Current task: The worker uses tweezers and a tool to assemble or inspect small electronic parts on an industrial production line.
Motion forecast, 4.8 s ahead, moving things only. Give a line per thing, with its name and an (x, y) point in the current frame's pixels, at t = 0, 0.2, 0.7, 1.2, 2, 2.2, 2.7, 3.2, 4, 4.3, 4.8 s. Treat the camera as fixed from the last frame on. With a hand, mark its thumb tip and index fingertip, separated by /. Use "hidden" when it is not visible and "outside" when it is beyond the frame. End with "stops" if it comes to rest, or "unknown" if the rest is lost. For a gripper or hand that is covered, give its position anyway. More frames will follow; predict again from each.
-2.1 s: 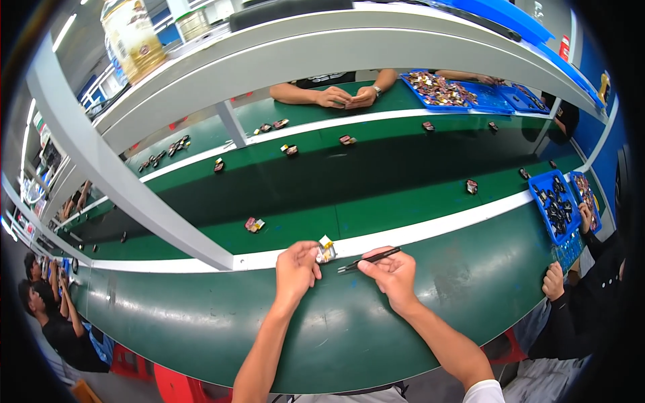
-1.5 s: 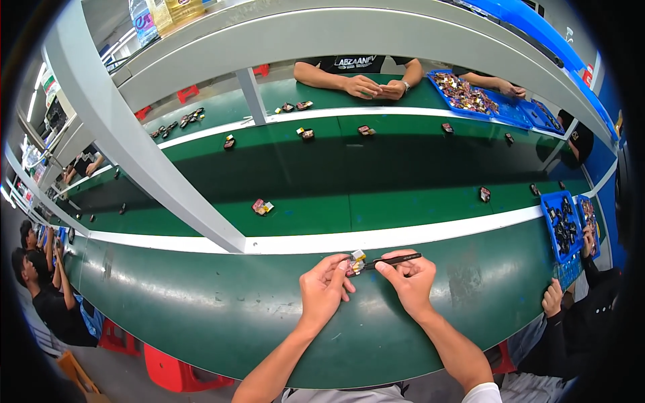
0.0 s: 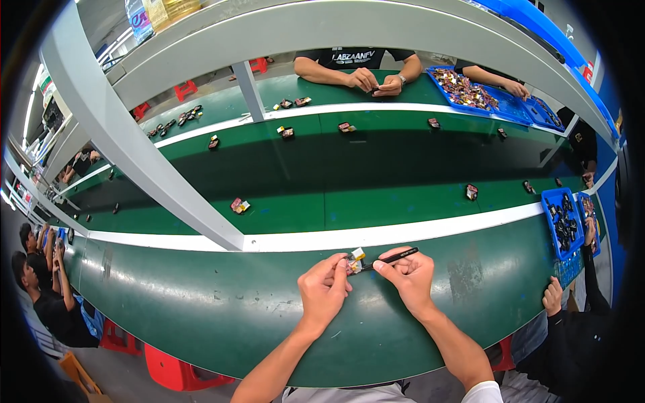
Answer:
black tweezers: (389, 259) (388, 259) (385, 260) (386, 259) (386, 259) (386, 261) (387, 265) (387, 272) stops
right hand: (378, 264)/(382, 259) (376, 263)/(381, 259) (375, 265)/(380, 259) (378, 262)/(380, 258) (376, 267)/(378, 261) (377, 267)/(379, 261) (377, 270)/(381, 264) (374, 275)/(380, 272) (372, 276)/(377, 273) stops

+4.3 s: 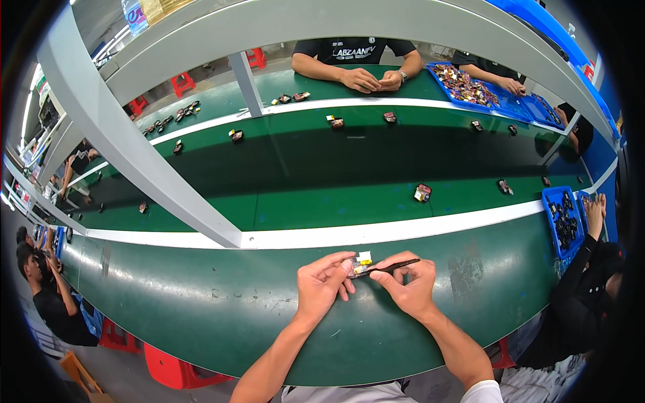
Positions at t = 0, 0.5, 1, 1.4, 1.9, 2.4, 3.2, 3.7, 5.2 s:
black tweezers: (388, 268) (386, 271) (385, 273) (387, 281) (392, 287) (393, 282) (398, 258) (395, 259) (405, 256)
small electronic module with battery: (360, 265) (359, 266) (360, 266) (360, 266) (377, 262) (384, 246) (299, 195) (275, 199) (275, 199)
small electronic module with battery: (422, 192) (422, 192) (422, 192) (422, 192) (422, 192) (422, 192) (422, 192) (409, 195) (383, 245)
left hand: (349, 263)/(354, 255) (346, 262)/(351, 252) (348, 264)/(351, 254) (351, 266)/(355, 255) (361, 262)/(363, 253) (364, 252)/(366, 252) (298, 191)/(294, 187) (378, 192)/(380, 187) (370, 245)/(368, 243)
right hand: (374, 271)/(380, 268) (372, 275)/(379, 268) (370, 275)/(377, 271) (372, 279)/(373, 279) (380, 278)/(376, 284) (374, 276)/(378, 274) (387, 257)/(393, 252) (385, 258)/(392, 252) (395, 259)/(401, 255)

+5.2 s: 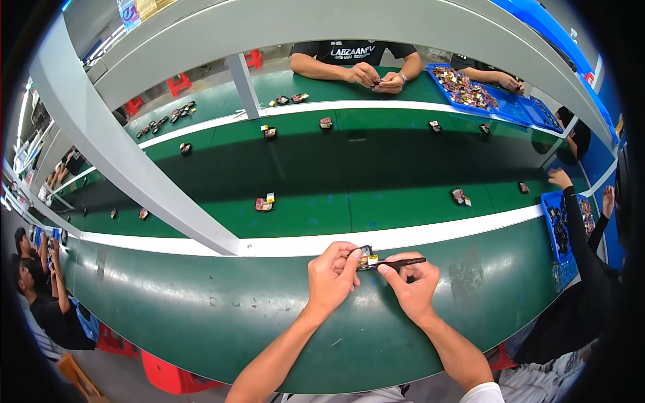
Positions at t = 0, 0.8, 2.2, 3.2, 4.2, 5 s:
black tweezers: (395, 264) (397, 260) (394, 267) (392, 271) (391, 277) (389, 288)
right hand: (384, 267)/(391, 263) (387, 264)/(391, 258) (380, 270)/(386, 266) (378, 273)/(384, 269) (377, 276)/(383, 273) (377, 278)/(378, 280)

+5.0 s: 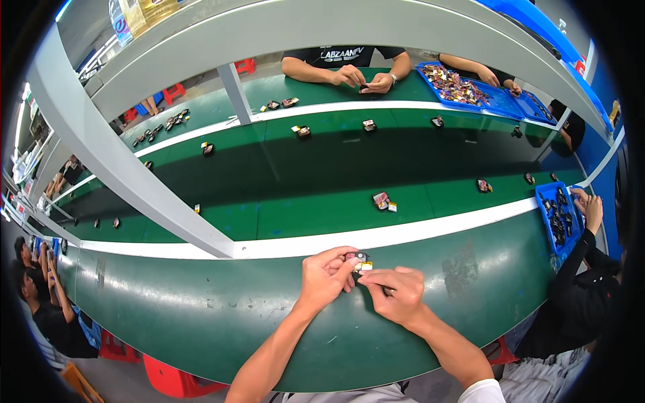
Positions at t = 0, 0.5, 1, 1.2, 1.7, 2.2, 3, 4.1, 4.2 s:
black tweezers: (381, 286) (393, 271) (381, 265) (378, 266) (386, 255) (388, 260) (391, 254) stops
small electronic module with battery: (362, 265) (303, 199) (267, 201) stops
small electronic module with battery: (383, 201) (383, 201) (385, 203) (373, 204) (370, 250) (363, 259) stops
left hand: (357, 260)/(360, 250) (302, 194)/(300, 191) (364, 191)/(358, 188) (354, 195)/(347, 192) (347, 238)/(347, 237) (354, 253)/(355, 250) stops
right hand: (369, 276)/(370, 278) (375, 261)/(380, 260) (371, 262)/(377, 260) (368, 263)/(374, 261) (375, 260)/(380, 253) (379, 261)/(384, 256) stops

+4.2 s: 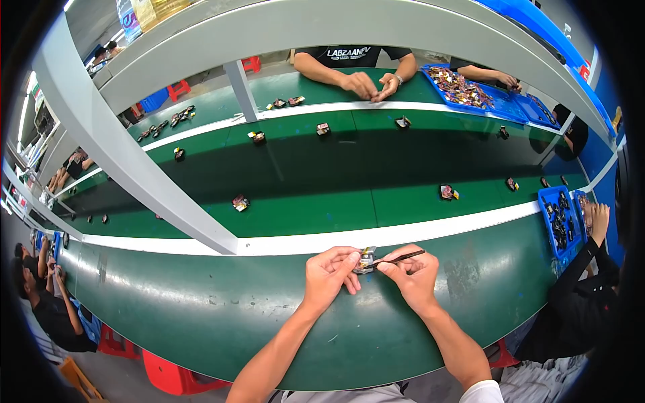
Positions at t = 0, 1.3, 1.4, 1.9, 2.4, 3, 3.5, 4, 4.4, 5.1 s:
black tweezers: (395, 259) (392, 264) (392, 264) (389, 268) (390, 277) (385, 283) (386, 284) (387, 268) (388, 263) (382, 264)
small electronic module with battery: (365, 261) (364, 262) (364, 263) (364, 261) (365, 262) (365, 264) (364, 263) (343, 229) (290, 195) (274, 200)
small electronic module with battery: (447, 192) (447, 192) (447, 192) (447, 192) (447, 192) (447, 192) (447, 192) (447, 192) (447, 192) (386, 204)
left hand: (354, 256)/(360, 252) (353, 254)/(359, 253) (353, 255)/(359, 253) (353, 254)/(358, 252) (358, 260)/(362, 250) (358, 257)/(359, 253) (357, 256)/(358, 252) (338, 225)/(339, 227) (286, 176)/(282, 176) (370, 194)/(362, 194)
right hand: (381, 264)/(387, 258) (380, 268)/(384, 264) (380, 268)/(385, 264) (377, 269)/(383, 265) (377, 273)/(380, 274) (373, 277)/(373, 280) (376, 277)/(373, 279) (375, 264)/(380, 264) stops

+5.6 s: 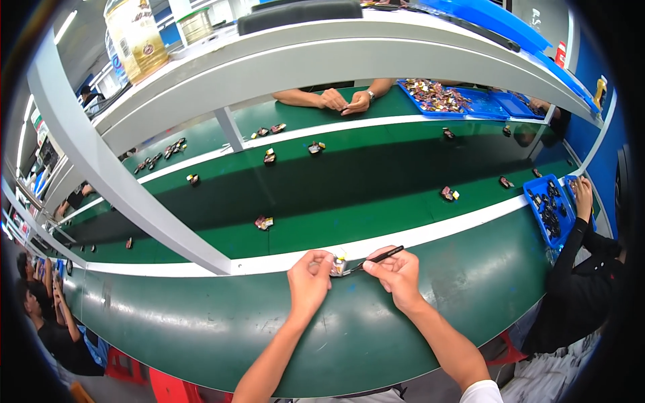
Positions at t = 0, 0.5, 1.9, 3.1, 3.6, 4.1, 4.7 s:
black tweezers: (375, 260) (370, 272) (375, 266) (369, 278) (370, 274) (367, 279) (363, 294)
small electronic module with battery: (338, 266) (327, 270) (327, 269) (321, 267) (321, 268) (321, 270) (326, 270)
left hand: (331, 257)/(331, 258) (338, 270)/(337, 267) (336, 270)/(339, 267) (333, 269)/(337, 264) (332, 270)/(337, 265) (333, 271)/(337, 266) (341, 277)/(339, 264)
right hand: (366, 266)/(371, 259) (361, 275)/(365, 270) (364, 272)/(367, 267) (357, 279)/(362, 276) (359, 278)/(363, 274) (356, 283)/(359, 279) (355, 290)/(350, 291)

